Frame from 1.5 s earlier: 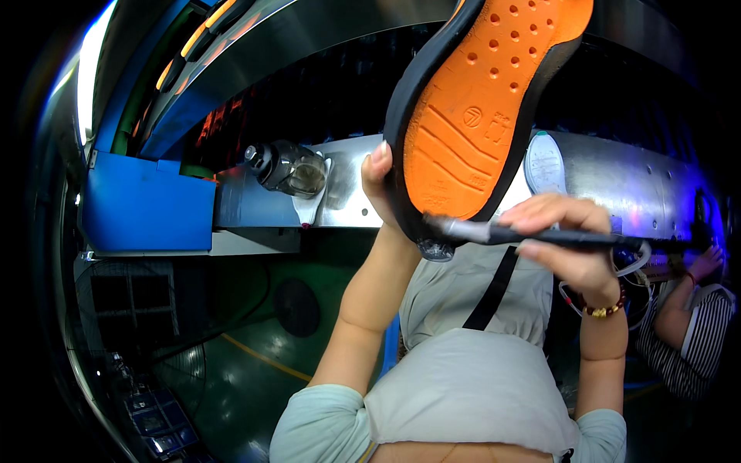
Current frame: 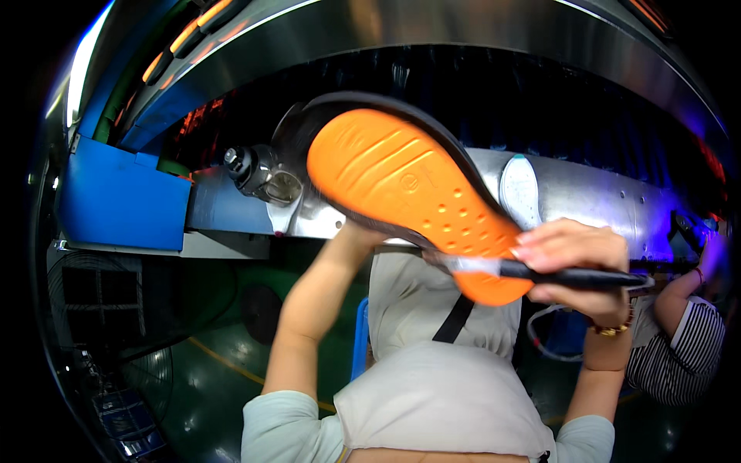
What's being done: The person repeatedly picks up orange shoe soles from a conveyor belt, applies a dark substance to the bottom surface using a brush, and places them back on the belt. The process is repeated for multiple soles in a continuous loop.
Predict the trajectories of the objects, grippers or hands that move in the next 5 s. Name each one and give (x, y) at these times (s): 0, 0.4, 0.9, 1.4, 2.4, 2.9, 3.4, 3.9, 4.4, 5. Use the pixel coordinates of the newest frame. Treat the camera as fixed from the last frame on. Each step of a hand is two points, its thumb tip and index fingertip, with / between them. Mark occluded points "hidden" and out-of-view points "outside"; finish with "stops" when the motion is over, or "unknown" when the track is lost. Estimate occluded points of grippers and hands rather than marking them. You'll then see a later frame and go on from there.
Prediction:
orange and black shoe sole: (415, 191) (463, 212) (453, 207) (442, 183) (413, 147) (505, 148) (504, 231) (491, 231) (479, 224) (488, 191)
black-handled glue brush with hose: (535, 273) (518, 162) (528, 215) (519, 243) (547, 272) (537, 282) (541, 282) (565, 247) (590, 250) (531, 193)
left hand: (367, 161)/(428, 167) (411, 171)/(483, 171) (392, 171)/(483, 169) (369, 163)/(459, 137) (319, 144)/(429, 85) (417, 190)/(472, 181) (477, 218)/(485, 232) (437, 210)/(447, 232) (387, 225)/(431, 226) (466, 206)/(477, 201)
right hand: (529, 295)/(528, 263) (505, 163)/(502, 150) (518, 221)/(514, 204) (504, 256)/(498, 240) (541, 291)/(539, 272) (532, 304)/(526, 286) (532, 295)/(521, 292) (555, 266)/(548, 255) (577, 267)/(573, 254) (502, 190)/(505, 210)

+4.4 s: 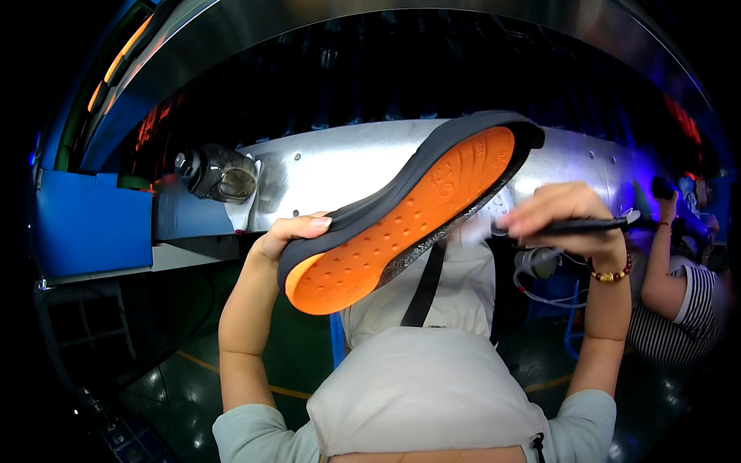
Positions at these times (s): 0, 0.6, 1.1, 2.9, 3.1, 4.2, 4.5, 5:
orange and black shoe sole: (408, 212) (418, 175) (401, 174) (404, 168) (397, 161) outside stops
orange and black shoe sole: hidden hidden hidden hidden hidden outside outside (425, 207)
black-handled glue brush with hose: (538, 228) (461, 172) (481, 130) (480, 166) (506, 201) (560, 212) (557, 208) (558, 195)
left hand: (310, 226)/(362, 219) (391, 195)/(412, 185) (365, 186)/(394, 188) (344, 193)/(379, 185) (327, 200)/(367, 186) outside outside (367, 165)/(442, 154)
right hand: (526, 247)/(518, 234) (427, 174)/(435, 193) (465, 112)/(463, 133) (482, 166)/(465, 160) (535, 188)/(502, 189) (559, 214)/(561, 201) (560, 211)/(561, 198) (559, 196)/(557, 184)

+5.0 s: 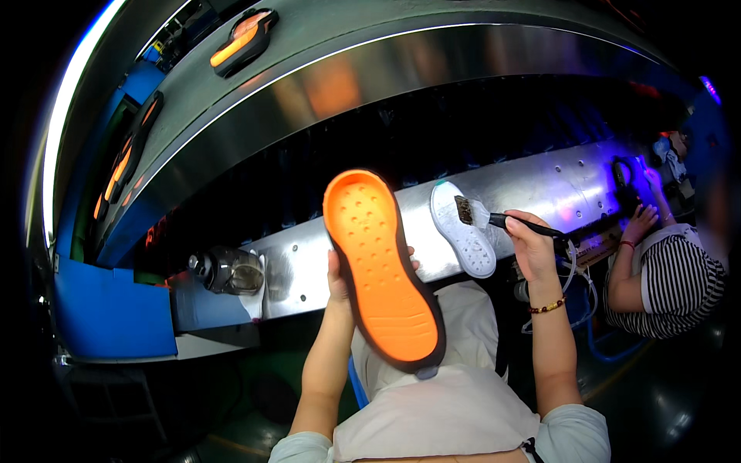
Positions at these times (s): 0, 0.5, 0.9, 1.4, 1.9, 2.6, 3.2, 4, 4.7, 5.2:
orange and black shoe sole: (382, 272) (424, 263) (371, 253) (398, 262) (353, 237) (338, 216) (335, 196) (347, 181) (411, 269) (397, 282)
black-handled glue brush with hose: (509, 222) (437, 198) (453, 297) (447, 248) (457, 298) (473, 267) (429, 306) (424, 288) (466, 294) (477, 289)
left hand: (326, 249)/(388, 223) (363, 247)/(411, 224) (314, 246)/(358, 218) (322, 248)/(371, 215) (276, 242)/(318, 196) (242, 202)/(292, 159) (281, 264)/(310, 218) (279, 264)/(309, 240) (366, 241)/(397, 250) (343, 262)/(371, 267)
right hand: (509, 223)/(506, 212) (423, 207)/(419, 196) (439, 302)/(432, 295) (427, 266)/(418, 255) (445, 306)/(434, 295) (479, 287)/(469, 273) (438, 307)/(429, 292) (426, 302)/(414, 289) (451, 309)/(436, 306) (469, 297)/(456, 294)

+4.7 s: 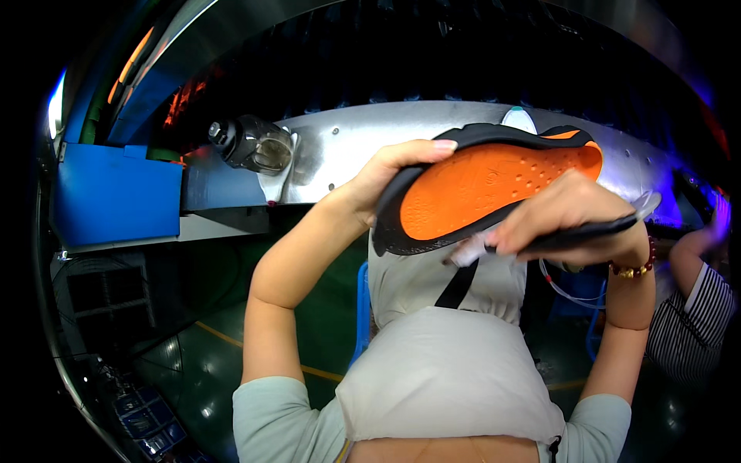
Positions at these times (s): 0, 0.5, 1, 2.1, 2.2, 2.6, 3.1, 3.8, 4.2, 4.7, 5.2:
orange and black shoe sole: (486, 188) (460, 196) (395, 157) (444, 160) (434, 154) (405, 124) (375, 111) (448, 88) (482, 171) (466, 212) (451, 200)
black-handled glue brush with hose: (542, 240) (546, 237) (537, 236) (508, 184) (511, 213) (517, 178) (536, 234) (498, 238) (533, 260) (539, 246) (558, 230)
left hand: (446, 138)/(473, 160) (405, 156)/(433, 170) (355, 137)/(400, 127) (357, 129)/(443, 107) (350, 128)/(435, 105) (309, 119)/(388, 73) (266, 112)/(365, 44) (352, 136)/(411, 111) (438, 146)/(469, 165) (444, 177)/(457, 193) (375, 175)/(400, 191)
right hand: (520, 251)/(507, 241) (534, 242)/(524, 233) (531, 244)/(523, 219) (488, 201)/(477, 179) (495, 216)/(483, 193) (503, 211)/(498, 189) (519, 249)/(515, 229) (496, 258)/(488, 237) (514, 270)/(502, 263) (536, 262)/(521, 256) (550, 247)/(542, 236)

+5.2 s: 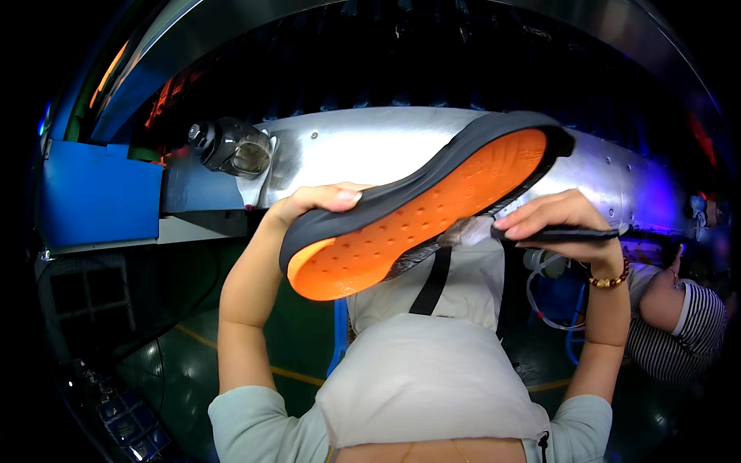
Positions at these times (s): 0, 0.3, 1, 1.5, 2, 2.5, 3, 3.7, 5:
orange and black shoe sole: (426, 206) (411, 204) (428, 176) (414, 173) outside outside stops
orange and black shoe sole: hidden hidden hidden hidden outside outside hidden hidden (412, 161)
black-handled glue brush with hose: (533, 233) (541, 225) (481, 200) (447, 213) (547, 182) (546, 193) (550, 193) (575, 202) (495, 235)
left hand: (352, 182)/(378, 198) (338, 185)/(364, 199) (370, 173)/(406, 177) (383, 168)/(413, 168) outside outside outside outside (357, 135)/(418, 125)
right hand: (525, 250)/(517, 239) (533, 238)/(524, 229) (480, 200)/(470, 188) (442, 222)/(446, 199) (589, 192)/(566, 178) (573, 198)/(556, 189) (579, 202)/(563, 193) (572, 200)/(574, 189) (465, 230)/(459, 218)

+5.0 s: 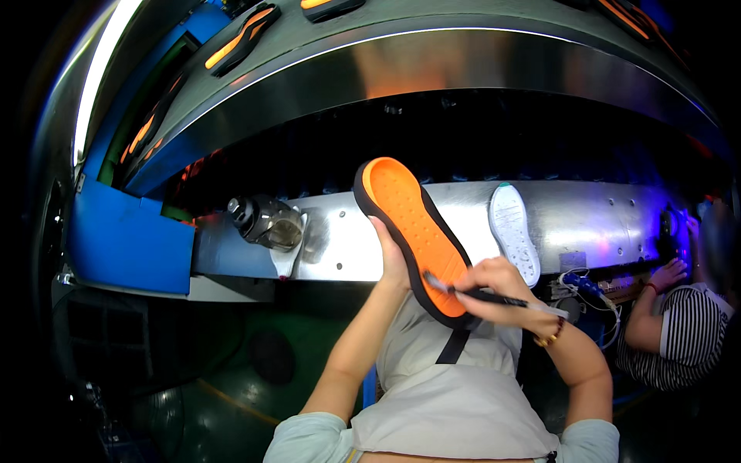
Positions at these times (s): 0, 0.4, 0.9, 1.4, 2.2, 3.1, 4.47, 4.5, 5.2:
orange and black shoe sole: (418, 241) (454, 259) (424, 235) (394, 210) (412, 188) (436, 167) (465, 267) (462, 267) (460, 248)
black-handled glue brush with hose: (492, 297) (488, 241) (505, 261) (508, 310) (512, 282) (495, 295) (533, 279) (532, 294) (494, 201)
left hand: (371, 219)/(423, 206) (386, 222)/(441, 198) (348, 216)/(401, 181) (311, 207)/(368, 159) (293, 183)/(368, 138) (357, 220)/(393, 194) (397, 260)/(424, 264) (395, 259)/(422, 262) (405, 224)/(462, 215)
right hand: (466, 296)/(460, 287) (474, 250)/(467, 234) (485, 274)/(478, 260) (492, 318)/(484, 304) (520, 292)/(517, 274) (486, 315)/(479, 302) (523, 305)/(513, 295) (523, 309)/(514, 300) (478, 209)/(476, 196)

